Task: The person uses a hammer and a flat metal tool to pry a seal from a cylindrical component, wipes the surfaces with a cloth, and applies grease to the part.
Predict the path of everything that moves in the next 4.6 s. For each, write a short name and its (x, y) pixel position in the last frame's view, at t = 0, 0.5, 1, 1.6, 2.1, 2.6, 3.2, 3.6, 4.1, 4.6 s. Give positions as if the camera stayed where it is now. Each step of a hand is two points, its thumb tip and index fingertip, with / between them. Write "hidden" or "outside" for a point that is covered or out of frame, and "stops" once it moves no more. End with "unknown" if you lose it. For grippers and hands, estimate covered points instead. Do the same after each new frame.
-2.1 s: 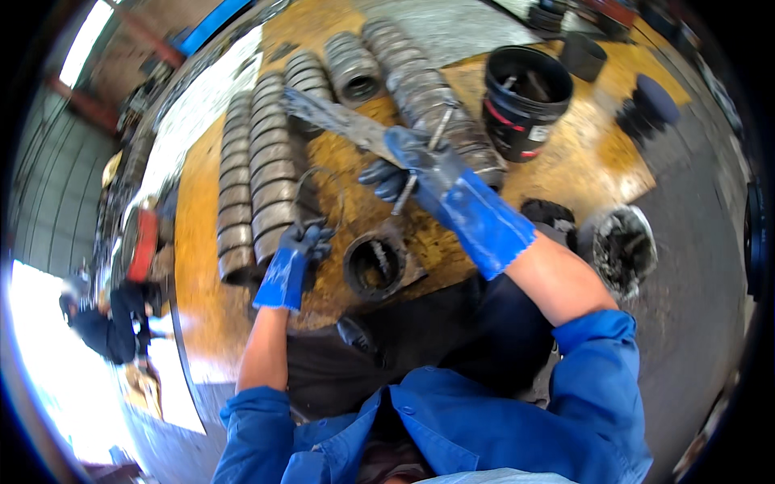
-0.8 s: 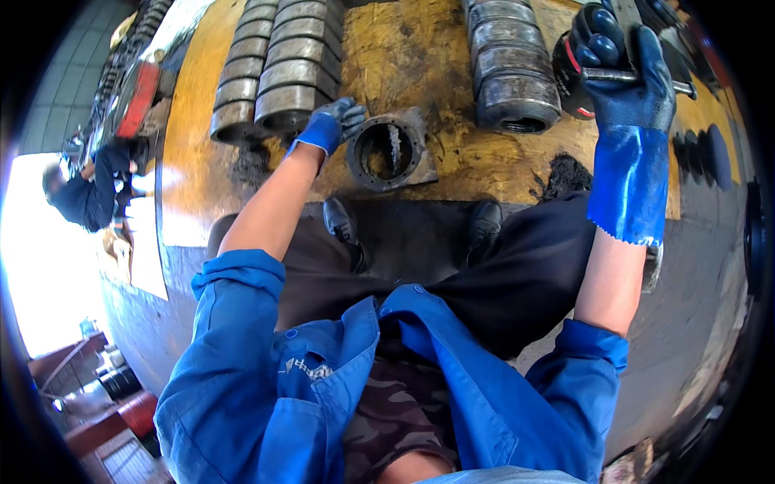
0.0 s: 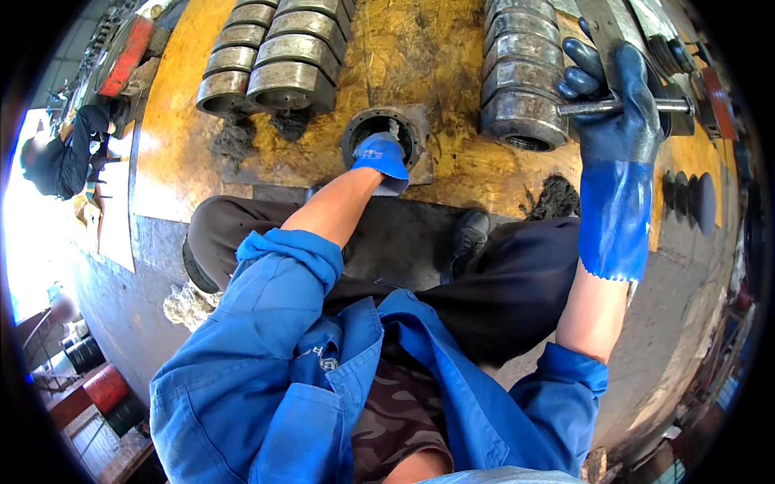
flat metal scraper blade: (605, 27) (548, 5) outside outside (257, 9) (269, 13) (269, 22) (275, 22) (280, 19) (298, 16)
long steel bolt: (624, 106) (586, 80) (544, 65) (421, 46) (443, 46) (439, 44) (398, 68) (390, 77) (403, 81) (423, 82)
greasy metal ring: (394, 131) (366, 104) outside (168, 14) (142, 34) (151, 42) (162, 42) (177, 31) (205, 20) (217, 20)
left hand: (399, 160)/(391, 154) (349, 97)/(342, 111) (263, 19)/(281, 24) (239, 4)/outside (207, 14)/outside (217, 11)/outside (216, 15)/outside (221, 20)/outside (224, 19)/outside (224, 27)/(224, 17)
right hand: (630, 58)/(601, 38) (582, 30)/(550, 16) (526, 14)/(497, 16) (356, 7)/(338, 19) (343, 38)/(333, 22) (346, 44)/(337, 25) (351, 37)/(325, 57) (350, 43)/(320, 67) (362, 41)/(328, 70) (386, 32)/(349, 71)

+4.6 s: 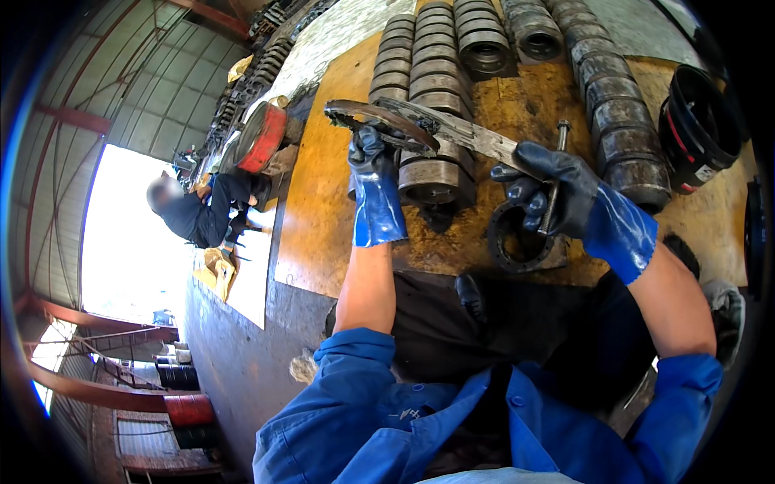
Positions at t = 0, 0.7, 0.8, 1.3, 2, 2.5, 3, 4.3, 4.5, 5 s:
flat metal scraper blade: (460, 133) (498, 152) (502, 157) (523, 179) (544, 117) (468, 102) (454, 131) (489, 131) (488, 128) (492, 122)
long steel bolt: (553, 179) (580, 181) (580, 184) (580, 189) (600, 164) (555, 168) (549, 178) (578, 167) stops
greasy metal ring: (381, 126) (438, 158) (447, 161) (483, 191) (470, 162) (367, 135) (352, 146) (383, 170) (389, 170) (409, 171)
left hand: (385, 131)/(382, 122) (409, 159)/(407, 143) (415, 158)/(415, 141) (452, 190)/(456, 173) (441, 162)/(446, 164) (399, 129)/(403, 130) (393, 128)/(417, 110) (422, 171)/(429, 186) (425, 170)/(433, 185) (437, 171)/(453, 178)
right hand: (523, 143)/(503, 176) (556, 156)/(535, 178) (556, 156)/(535, 177) (561, 174)/(553, 191) (583, 127)/(563, 142) (532, 125)/(503, 150) (528, 154)/(496, 174) (551, 128)/(533, 160) (551, 129)/(533, 161) (556, 124)/(538, 157)

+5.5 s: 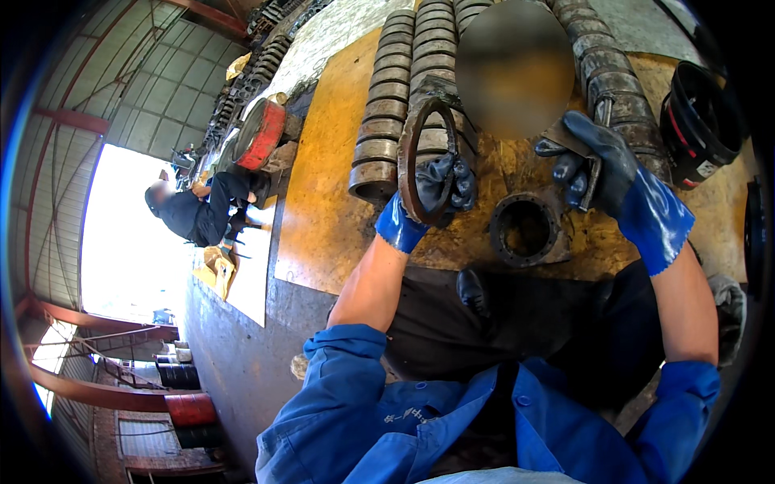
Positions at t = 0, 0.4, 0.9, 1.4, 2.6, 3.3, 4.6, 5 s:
flat metal scraper blade: (506, 108) (514, 104) (561, 128) (686, 75) (696, 347) (698, 379) hidden (511, 117)
long steel bolt: (596, 157) (609, 153) (622, 160) (705, 138) hidden hidden hidden (592, 156)
greasy metal ring: (427, 160) (442, 151) (455, 146) (428, 125) (416, 122) (426, 122) (403, 110) (461, 132)
left hand: (446, 161)/(455, 172) (447, 161)/(457, 169) (449, 157)/(458, 155) (420, 142)/(431, 143) (419, 142)/(426, 144) (425, 141)/(433, 144) (424, 127)/(429, 136) (462, 149)/(471, 151)
right hand: (571, 113)/(549, 146) (587, 107)/(561, 142) (601, 118)/(571, 143) (705, 89)/(675, 85) (679, 375)/(688, 362) (681, 405)/(687, 397) unknown

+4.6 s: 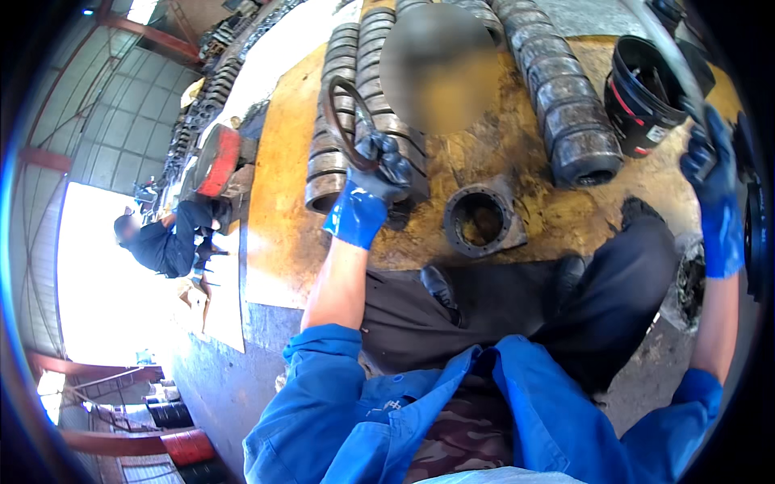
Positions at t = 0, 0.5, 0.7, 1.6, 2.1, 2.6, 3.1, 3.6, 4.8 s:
flat metal scraper blade: (672, 58) (443, 115) (440, 119) (430, 114) (428, 131) (423, 92) (436, 88) (448, 85) (450, 105)
long steel bolt: hidden (525, 137) (514, 136) (494, 131) (494, 128) (508, 136) (512, 136) (525, 132) (527, 135)
greasy metal ring: (350, 123) (406, 137) (418, 141) (425, 109) (417, 120) (308, 99) (334, 84) (352, 92) (385, 119)
left hand: (371, 137)/(376, 144) (408, 152)/(417, 153) (423, 170)/(430, 158) (410, 130)/(400, 141) (402, 140)/(402, 150) (318, 128)/(326, 125) (342, 121)/(349, 121) (352, 131)/(356, 129) (376, 154)/(366, 159)
right hand: (710, 116)/(694, 110) (493, 112)/(477, 138) (480, 109)/(466, 136) (464, 120)/(453, 130) (467, 132)/(459, 142) (489, 98)/(460, 123) (497, 97)/(465, 119) (509, 94)/(476, 114) (497, 106)/(484, 126)

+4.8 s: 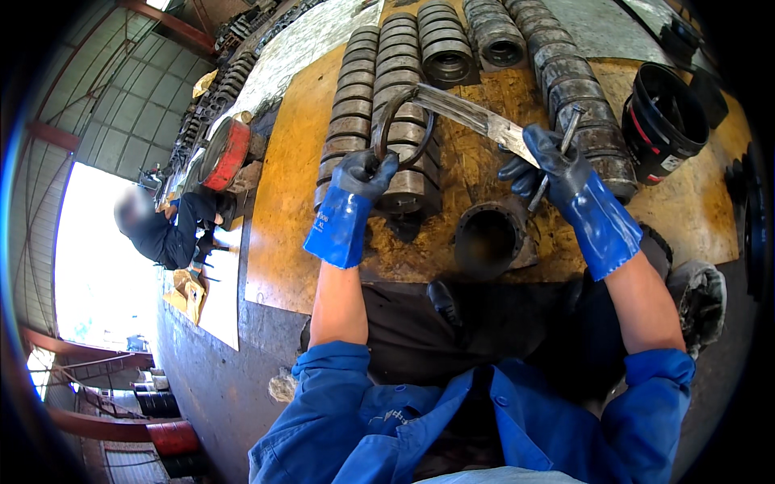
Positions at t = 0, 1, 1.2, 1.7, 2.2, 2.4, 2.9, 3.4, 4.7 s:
flat metal scraper blade: (478, 120) (478, 129) (462, 142) (473, 131) (521, 140) (491, 136) (498, 129) (480, 132) (501, 111)
greasy metal ring: (406, 126) (421, 139) (418, 142) (429, 146) (388, 114) (393, 112) (411, 126) (423, 144) (440, 136)
left hand: (393, 162)/(382, 167) (406, 164)/(399, 169) (405, 166)/(397, 170) (409, 166)/(404, 169) (376, 144)/(376, 140) (376, 144)/(377, 140) (393, 154)/(394, 161) (407, 165)/(398, 170) (416, 163)/(410, 165)
right hand: (529, 127)/(510, 145) (517, 137)/(509, 153) (503, 160)/(499, 169) (511, 150)/(510, 158) (537, 126)/(515, 143) (536, 130)/(517, 149) (540, 127)/(520, 143) (526, 137)/(511, 156) (541, 125)/(517, 135)

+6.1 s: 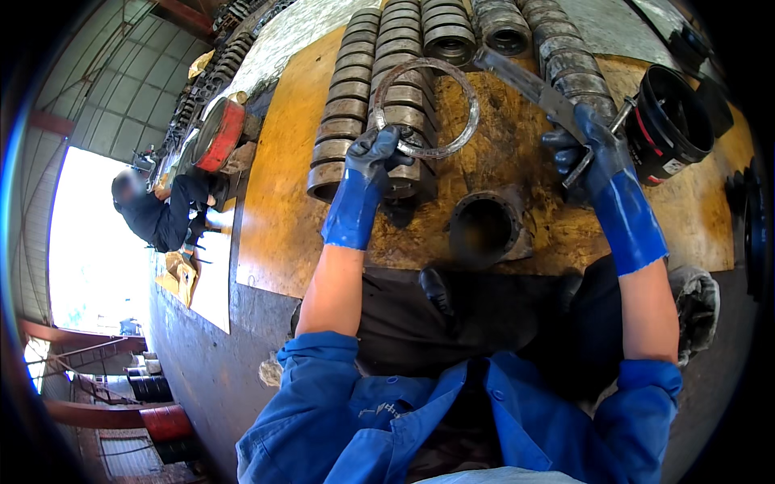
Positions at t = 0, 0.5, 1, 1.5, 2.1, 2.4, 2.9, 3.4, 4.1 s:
flat metal scraper blade: (536, 92) (537, 133) (482, 131) (483, 119) (523, 142) (515, 141) (502, 106) (481, 124) (475, 147)
long steel bolt: (598, 143) (581, 155) (563, 164) (556, 160) (557, 159) (558, 161) (587, 161) (570, 170) (558, 217)
greasy metal ring: (425, 108) (461, 143) (488, 140) (483, 134) (478, 153) (475, 150) (446, 132) (446, 143) (437, 155)
left hand: (400, 127)/(407, 126) (436, 147)/(446, 147) (451, 192)/(457, 177) (482, 183)/(472, 170) (480, 164)/(475, 165) (459, 144)/(461, 153) (433, 144)/(424, 155) (434, 148)/(426, 160) (411, 161)/(408, 162)
right hand: (590, 106)/(561, 118) (556, 120)/(536, 137) (539, 137)/(520, 155) (532, 128)/(512, 140) (539, 126)/(512, 133) (535, 132)/(520, 149) (561, 126)/(545, 141) (548, 139)/(531, 150) (555, 179)/(519, 155)

